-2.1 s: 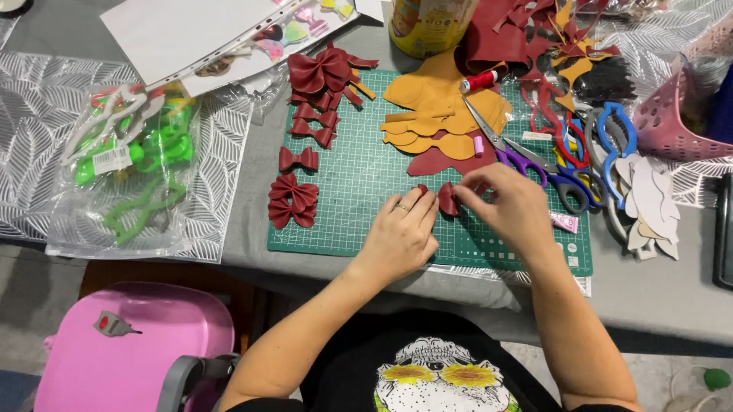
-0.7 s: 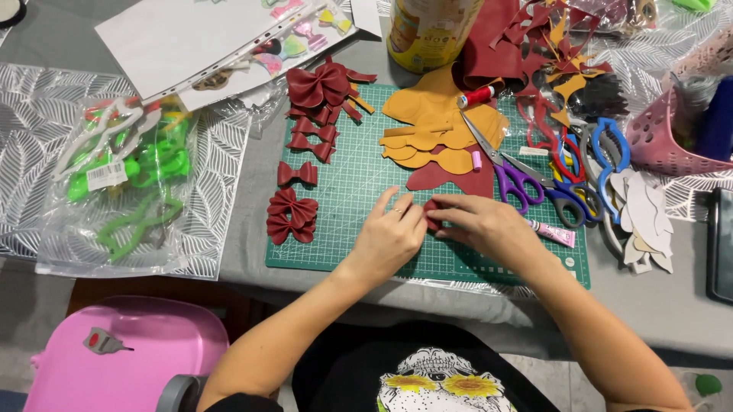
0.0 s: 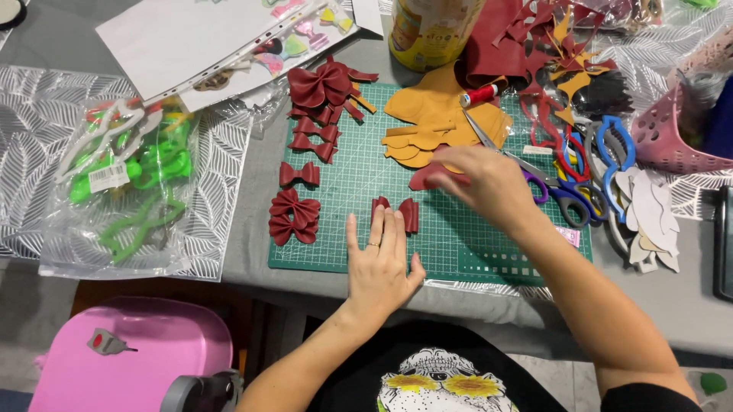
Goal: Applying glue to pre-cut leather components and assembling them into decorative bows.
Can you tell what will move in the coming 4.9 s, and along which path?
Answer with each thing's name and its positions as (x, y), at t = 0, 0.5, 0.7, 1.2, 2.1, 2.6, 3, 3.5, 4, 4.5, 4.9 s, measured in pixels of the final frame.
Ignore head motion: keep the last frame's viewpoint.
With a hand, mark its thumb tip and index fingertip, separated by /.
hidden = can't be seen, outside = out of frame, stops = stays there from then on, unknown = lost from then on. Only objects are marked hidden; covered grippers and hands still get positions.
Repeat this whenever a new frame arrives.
small red leather bow piece with yellow backing: hidden (442, 140) (453, 210) (458, 223) (458, 223) (458, 223) (458, 223) (458, 223) (458, 223) (459, 213) (459, 211)
pink glue tube: (567, 236) (567, 236) (567, 236) (545, 224) (543, 242) (546, 231) (537, 226) (531, 223) (540, 227) (511, 226) (501, 228)
left hand: (415, 256)/(400, 216) (414, 256)/(400, 216) (413, 257)/(402, 215) (413, 253)/(401, 213) (408, 255)/(400, 214) (405, 254)/(399, 213) (404, 254)/(398, 214) (403, 253)/(400, 215) (450, 291)/(464, 251) (446, 279)/(454, 236) (445, 280)/(454, 238)
right hand: (433, 178)/(432, 162) (447, 148)/(442, 143) (464, 225)/(455, 221) (550, 237)/(557, 214) (552, 255)/(546, 240) (554, 241)/(554, 229) (549, 234)/(553, 224) (549, 228)/(550, 215) (571, 228)/(564, 218) (533, 217)/(533, 219) (510, 219)/(515, 220)

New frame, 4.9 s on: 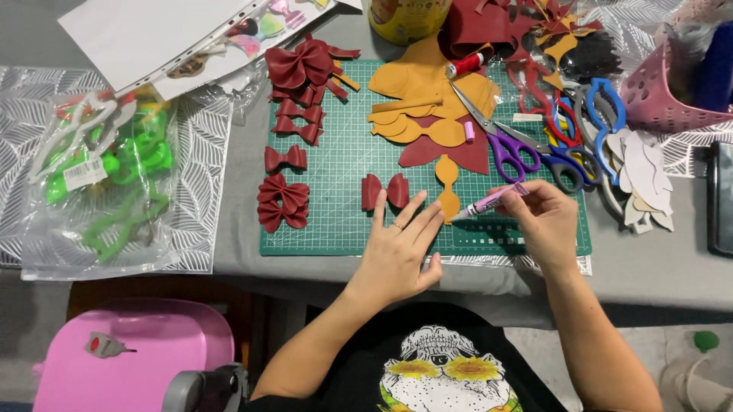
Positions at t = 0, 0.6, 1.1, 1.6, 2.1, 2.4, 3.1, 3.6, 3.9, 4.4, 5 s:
pink glue tube: (491, 201) (493, 201) (524, 184) (535, 205) (554, 210) stops
left hand: (437, 258)/(444, 214) (436, 255)/(443, 214) (421, 205)/(431, 209) (425, 197)/(426, 209) (434, 203)/(437, 201) (446, 220)/(439, 218) (450, 209)/(439, 215) (447, 207)/(436, 217) (446, 207)/(437, 216) (445, 205)/(436, 215) (446, 206)/(439, 207)
right hand: (500, 192)/(505, 193) (498, 193)/(504, 193) (553, 179)/(564, 172) (534, 202)/(544, 193) (458, 205)/(458, 201) (464, 218)/(465, 214) (463, 216)/(470, 222) (460, 214)/(470, 222) (460, 213)/(470, 219) (462, 213)/(472, 218) (458, 208)/(458, 202)

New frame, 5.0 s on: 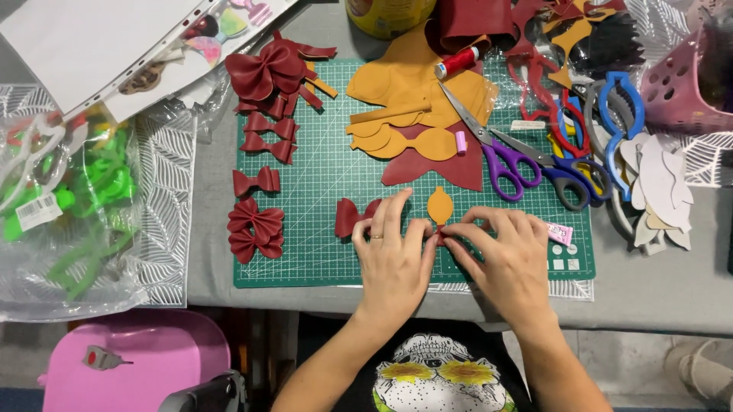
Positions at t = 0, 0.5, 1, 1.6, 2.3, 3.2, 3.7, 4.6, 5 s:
pink glue tube: (558, 232) (558, 232) (558, 232) (535, 228) (530, 180) (488, 169) (488, 167) (533, 191) (538, 209)
left hand: (434, 235)/(425, 237) (431, 251)/(440, 240) (426, 259)/(441, 245) (424, 265)/(441, 239) (431, 285)/(443, 241) (425, 285)/(442, 243) (426, 285)/(441, 243) (431, 288)/(443, 244) (433, 288)/(443, 244)
right hand: (447, 237)/(447, 231) (448, 239)/(443, 232) (450, 239)/(448, 233) (546, 251)/(554, 231) (561, 190)/(558, 182) (496, 159)/(506, 158) (498, 158)/(508, 155) (559, 191)/(569, 182) (548, 205)/(555, 205)

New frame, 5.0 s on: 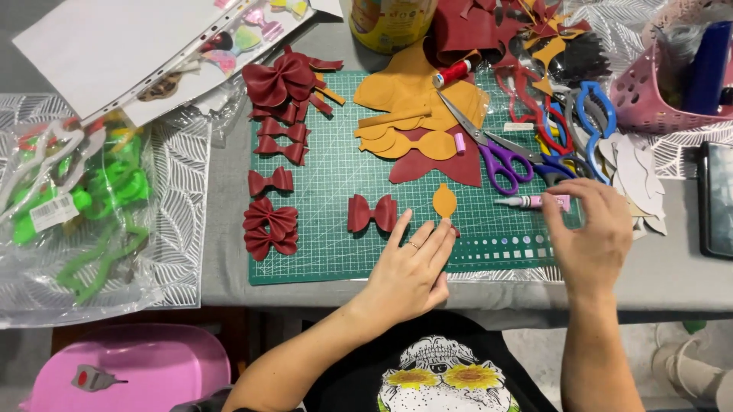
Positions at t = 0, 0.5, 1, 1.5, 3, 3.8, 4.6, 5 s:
pink glue tube: (535, 201) (553, 203) stops
left hand: (446, 275)/(454, 234) (441, 274)/(451, 232) (439, 274)/(450, 234) (443, 269)/(450, 231) (444, 267)/(459, 234) (445, 273)/(459, 235) (471, 268)/(465, 225) (472, 267)/(463, 228)
right hand: (546, 193)/(553, 193) (446, 213)/(456, 183) (442, 215)/(447, 196) (455, 205)/(451, 195) (460, 211)/(458, 209) (468, 212)/(459, 214) (474, 214)/(463, 216) (488, 196)/(479, 193)

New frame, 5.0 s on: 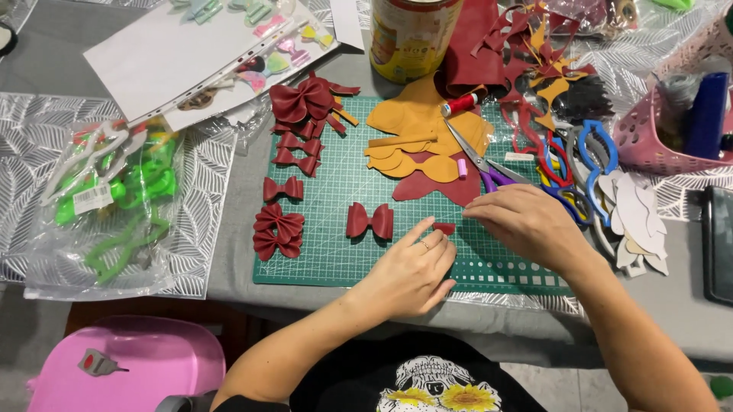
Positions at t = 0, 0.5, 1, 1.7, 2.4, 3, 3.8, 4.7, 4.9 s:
large dark red leather bow: (370, 221) (370, 221) (370, 221) (370, 221) (370, 221) (370, 221) (370, 221) (383, 230) (429, 245)
small red leather bow piece with yellow backing: (443, 231) (443, 229) (443, 230) (443, 230) (442, 230) (443, 228) (455, 228) (331, 211) (382, 200)
left hand: (457, 283)/(453, 245) (456, 280)/(453, 247) (454, 281)/(453, 246) (456, 273)/(454, 245) (441, 254)/(460, 243) (442, 232)/(463, 229) (449, 234)/(447, 210) (338, 216)/(335, 211) (382, 199)/(389, 200)
right hand: (478, 216)/(469, 213) (479, 221)/(467, 217) (486, 216)/(473, 211) (485, 217)/(474, 213) (484, 219)/(474, 213) (484, 218)/(475, 214) (465, 239)/(474, 203) (393, 250)/(387, 226) (438, 264)/(433, 241)

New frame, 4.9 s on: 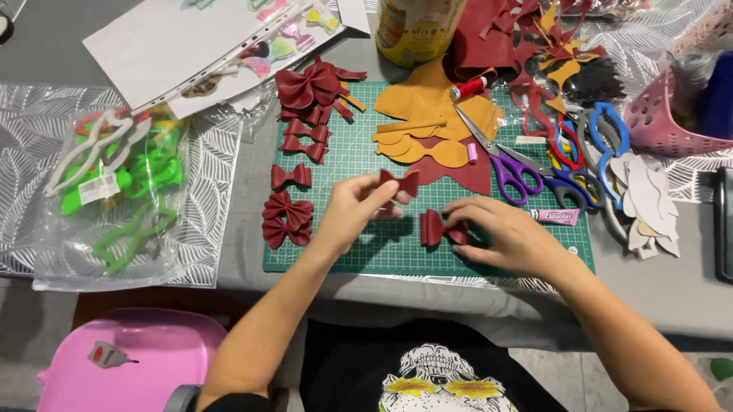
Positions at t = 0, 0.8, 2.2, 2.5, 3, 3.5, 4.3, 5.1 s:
small red leather bow piece with yellow backing: (397, 184) (422, 181) (422, 181) (422, 181) (422, 181) (422, 181) (457, 206) (452, 224)
pink glue tube: (552, 216) (544, 219) (488, 208) (486, 210) (490, 211) (532, 194) hidden (547, 216)
left hand: (398, 183)/(403, 184) (391, 206)/(373, 213) (493, 290)/(467, 227) (493, 292)/(467, 229) (493, 292)/(468, 229) (472, 275)/(455, 212) (449, 223)/(451, 188) (440, 236)/(447, 215)
right hand: (453, 249)/(448, 225) (566, 230)/(570, 219) (500, 201)/(506, 198) (495, 203)/(503, 199) (499, 204)/(508, 201) (565, 193)/(575, 181) (494, 234)/(503, 202) (459, 239)/(458, 221)

